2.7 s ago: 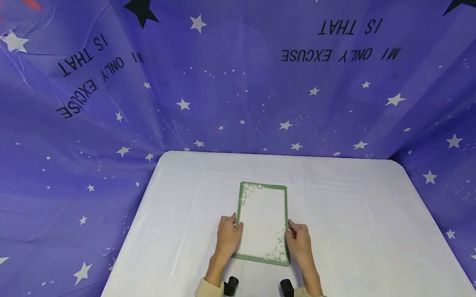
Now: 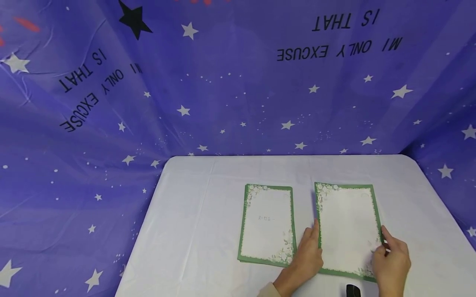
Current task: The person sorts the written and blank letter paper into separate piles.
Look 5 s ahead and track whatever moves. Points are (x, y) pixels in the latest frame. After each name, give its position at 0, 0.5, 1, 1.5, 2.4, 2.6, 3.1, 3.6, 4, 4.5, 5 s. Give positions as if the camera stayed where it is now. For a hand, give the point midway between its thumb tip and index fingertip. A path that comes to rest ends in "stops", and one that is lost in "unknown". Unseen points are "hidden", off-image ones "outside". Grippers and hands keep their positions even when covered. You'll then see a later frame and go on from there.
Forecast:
written green-bordered letter paper: (268, 224) (268, 224) (268, 224) (268, 224) (267, 225) (267, 224) (267, 224) (267, 224) (275, 216) (274, 213) (246, 212)
right hand: (388, 241) (379, 242) (374, 244) (366, 248) (297, 236) (295, 235) (293, 234) (293, 231) (305, 220) (306, 217) (276, 219)

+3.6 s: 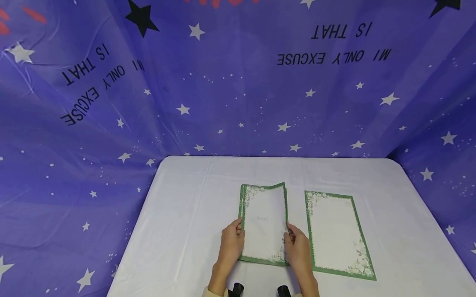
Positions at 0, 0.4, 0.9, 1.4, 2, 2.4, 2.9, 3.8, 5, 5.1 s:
written green-bordered letter paper: (264, 223) (273, 214) (273, 211) (245, 209) (206, 215) (207, 218) stops
written green-bordered letter paper: hidden hidden hidden (268, 212) (268, 212) (268, 212) (268, 212) (268, 212) (277, 225) (279, 226)
left hand: (243, 225) (244, 216) (243, 212) (216, 213) (175, 219) (179, 223) (183, 224) (202, 218) (244, 221) (244, 221)
right hand: (288, 230) (301, 218) (302, 215) (274, 216) (232, 220) (228, 224) (229, 226) (294, 223) (288, 223) (289, 222)

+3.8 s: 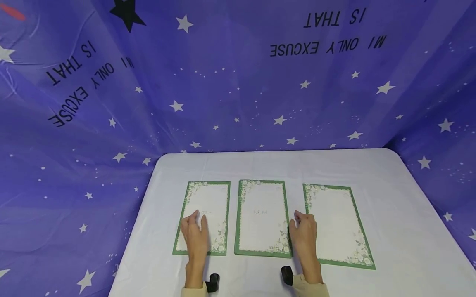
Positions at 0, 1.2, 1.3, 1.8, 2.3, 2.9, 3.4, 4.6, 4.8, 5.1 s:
written green-bordered letter paper: (263, 217) (268, 218) (269, 218) (272, 210) (272, 203) (270, 204) (241, 205) (206, 217) stops
left hand: (200, 215) (243, 217) (242, 217) (241, 213) (240, 207) (240, 208) (212, 211) (181, 224) stops
right hand: (293, 217) (287, 217) (288, 217) (295, 212) (298, 208) (297, 208) (265, 212) (227, 225) stops

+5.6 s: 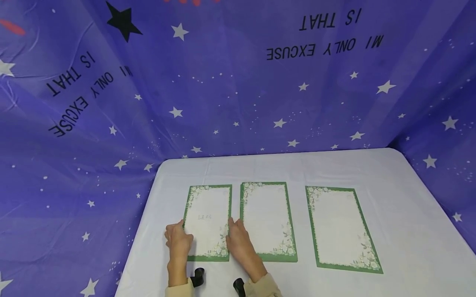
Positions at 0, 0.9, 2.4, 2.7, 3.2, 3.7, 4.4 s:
blank green-bordered letter paper: (267, 220) (267, 220) (274, 219) (275, 217) (275, 216) (276, 215) (338, 226)
left hand: (183, 232) (238, 218) (242, 221) (243, 221) (243, 221) (248, 221) (309, 226)
right hand: (230, 228) (297, 220) (297, 220) (298, 217) (298, 216) (302, 217) (367, 228)

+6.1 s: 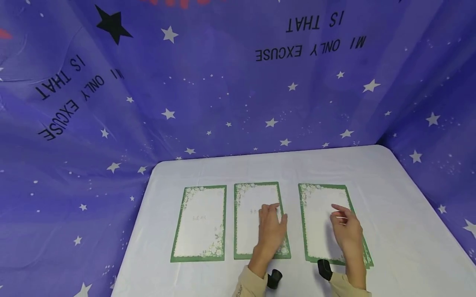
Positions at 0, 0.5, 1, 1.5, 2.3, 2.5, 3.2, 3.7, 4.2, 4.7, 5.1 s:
written green-bordered letter paper: (260, 219) (260, 219) (258, 220) (258, 218) (262, 205) (263, 208) (211, 216) (195, 218) (199, 220) stops
left hand: (282, 212) (234, 216) (235, 219) (236, 216) (236, 208) (236, 211) (186, 219) (169, 222) (174, 226) stops
right hand: (334, 213) (286, 222) (283, 223) (284, 221) (293, 210) (292, 210) (238, 219) (220, 221) (221, 225) (222, 225) (229, 220)

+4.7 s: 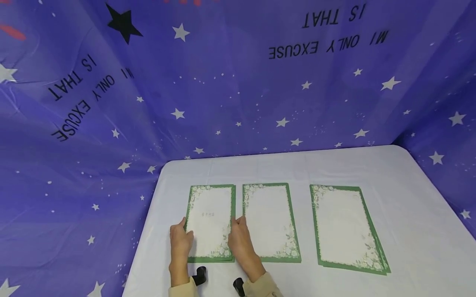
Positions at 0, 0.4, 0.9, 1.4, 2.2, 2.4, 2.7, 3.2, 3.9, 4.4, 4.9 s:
blank green-bordered letter paper: (269, 222) (269, 222) (269, 222) (269, 222) (267, 221) (268, 219) (268, 211) (278, 212) (350, 227) (345, 226) (343, 225)
left hand: (185, 227) (188, 225) (238, 218) (244, 221) (243, 219) (243, 217) (241, 211) (251, 212) (322, 230) (320, 228) (318, 230)
right hand: (233, 226) (240, 221) (297, 220) (295, 220) (291, 218) (292, 215) (296, 209) (307, 208) (388, 223) (375, 229) (375, 230)

